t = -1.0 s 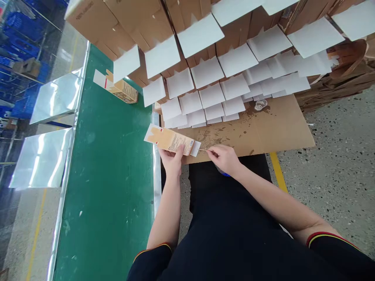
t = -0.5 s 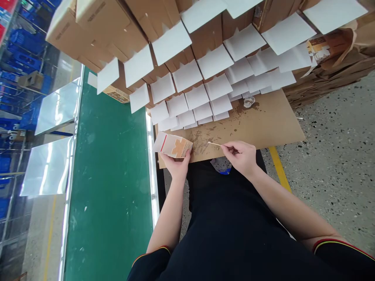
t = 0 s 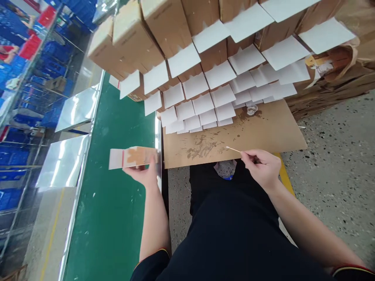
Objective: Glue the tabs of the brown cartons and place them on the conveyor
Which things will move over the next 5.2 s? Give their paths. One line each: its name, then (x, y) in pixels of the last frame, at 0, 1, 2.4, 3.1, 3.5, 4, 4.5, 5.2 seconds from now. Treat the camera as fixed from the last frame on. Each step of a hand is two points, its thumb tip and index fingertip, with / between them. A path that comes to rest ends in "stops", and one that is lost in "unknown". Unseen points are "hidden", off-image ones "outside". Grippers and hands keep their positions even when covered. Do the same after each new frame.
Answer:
cotton swab glue applicator: (234, 150) (268, 124) (213, 149) (243, 148) (236, 144) (247, 138) (261, 133) (211, 155)
brown carton with white flap: (137, 157) (121, 120) stops
brown carton with white flap: hidden hidden (181, 146) (154, 155) (127, 161) (126, 151) (130, 105) (130, 105)
brown carton with white flap: (108, 51) (108, 51) (108, 51) (108, 51) (108, 51) (108, 51) (141, 111) (163, 153)
right hand: (241, 152)/(240, 158) (274, 129)/(272, 131) (219, 151)/(219, 156) (248, 150)/(247, 156) (242, 146)/(242, 150) (255, 142)/(255, 147) (268, 136)/(268, 140) (219, 156)/(219, 163)

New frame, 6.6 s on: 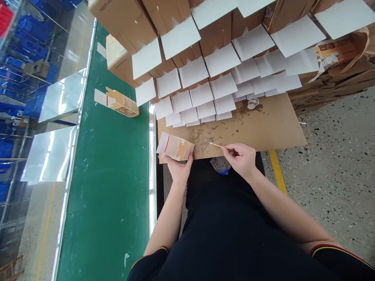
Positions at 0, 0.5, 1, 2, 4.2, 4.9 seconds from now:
cotton swab glue applicator: (217, 145) (226, 139) (230, 134) (201, 150) (240, 135) (208, 154)
brown carton with white flap: (177, 147) (115, 164) (101, 45) stops
brown carton with white flap: (120, 62) (120, 62) (122, 60) (164, 143) (100, 141) (100, 141)
brown carton with white flap: hidden hidden hidden (149, 86) (146, 84) (170, 144)
left hand: (192, 153)/(170, 151) (131, 164)/(101, 172) (106, 41)/(125, 59) (175, 145)/(162, 136) (150, 77)/(152, 79) (180, 145)/(171, 142)
right hand: (223, 148)/(223, 154) (230, 141)/(231, 147) (235, 137)/(235, 143) (205, 152)/(208, 159) (246, 138)/(245, 143) (209, 154)/(212, 162)

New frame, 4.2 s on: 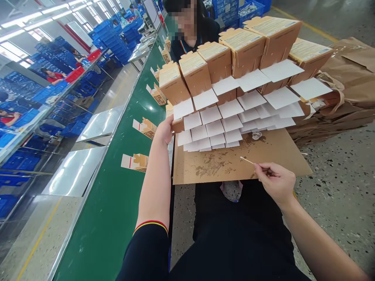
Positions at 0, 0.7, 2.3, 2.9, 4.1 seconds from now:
cotton swab glue applicator: (248, 161) (219, 178) (252, 162) (262, 136) (267, 149)
brown carton with white flap: (174, 119) (190, 164) (153, 162) stops
left hand: (175, 113)/(175, 114) (193, 166)/(184, 164) (141, 179)/(117, 187) (183, 126)/(181, 126) unknown
right hand: (254, 163)/(253, 168) (220, 178)/(223, 186) (259, 164)/(259, 169) (263, 138)/(265, 141) (273, 153)/(273, 154)

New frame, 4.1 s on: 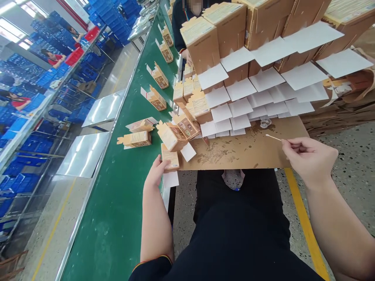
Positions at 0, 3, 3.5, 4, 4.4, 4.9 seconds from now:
cotton swab glue applicator: (274, 138) (271, 148) (277, 146) (227, 169) (229, 166) (246, 167)
brown carton with white flap: (171, 137) (171, 137) (169, 155) (197, 154) (199, 154) (211, 157)
right hand: (281, 143)/(281, 144) (274, 151)/(276, 155) (282, 150)/(284, 155) (232, 170)/(232, 178) (233, 168)/(233, 175) (253, 170)/(250, 178)

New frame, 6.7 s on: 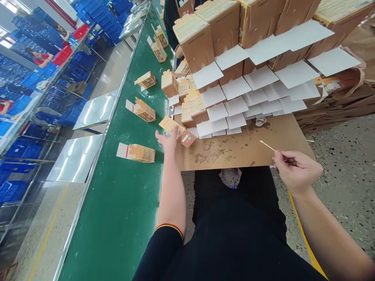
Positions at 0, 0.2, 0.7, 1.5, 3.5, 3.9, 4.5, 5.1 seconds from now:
cotton swab glue applicator: (268, 146) (272, 145) (274, 126) (243, 143) (236, 158) (242, 158) (252, 150) (268, 149)
brown carton with white flap: (178, 131) (176, 134) (183, 150) (184, 147) hidden (185, 150) (135, 159) (139, 145)
left hand: (178, 126)/(160, 129) (184, 131)/(159, 129) (173, 155)/(177, 147) (190, 155)/(182, 142) unknown
right hand: (272, 150)/(274, 155) (276, 150)/(279, 155) (279, 131)/(279, 133) (248, 145)/(246, 149) (242, 161)/(242, 167) (249, 162)/(248, 168) (257, 155)/(258, 159) (272, 153)/(274, 158)

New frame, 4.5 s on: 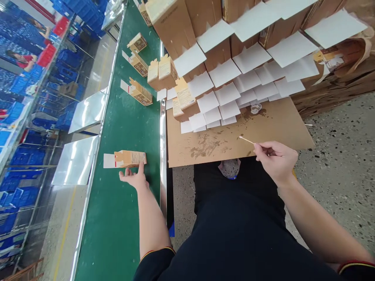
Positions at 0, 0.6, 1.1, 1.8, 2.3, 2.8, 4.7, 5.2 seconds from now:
cotton swab glue applicator: (247, 140) (264, 138) (265, 113) (236, 135) (202, 154) (221, 142) (268, 111) (262, 106)
brown carton with white flap: (129, 159) (128, 145) stops
brown carton with white flap: (179, 110) (185, 109) (157, 141) (172, 137) (171, 137) (182, 140) (125, 141) (125, 141)
brown carton with white flap: (186, 98) (186, 98) (186, 98) (186, 98) (186, 98) (186, 98) hidden (161, 138)
left hand: (143, 162)/(123, 169) (183, 106)/(180, 111) (163, 144)/(159, 137) (185, 142)/(176, 134) (187, 141)/(176, 134) (198, 149)/(183, 140) unknown
right hand: (253, 145)/(254, 149) (268, 141)/(270, 146) (269, 116)/(269, 121) (242, 136)/(240, 140) (207, 155)/(210, 161) (226, 145)/(227, 150) (275, 115)/(274, 118) (267, 110)/(267, 113)

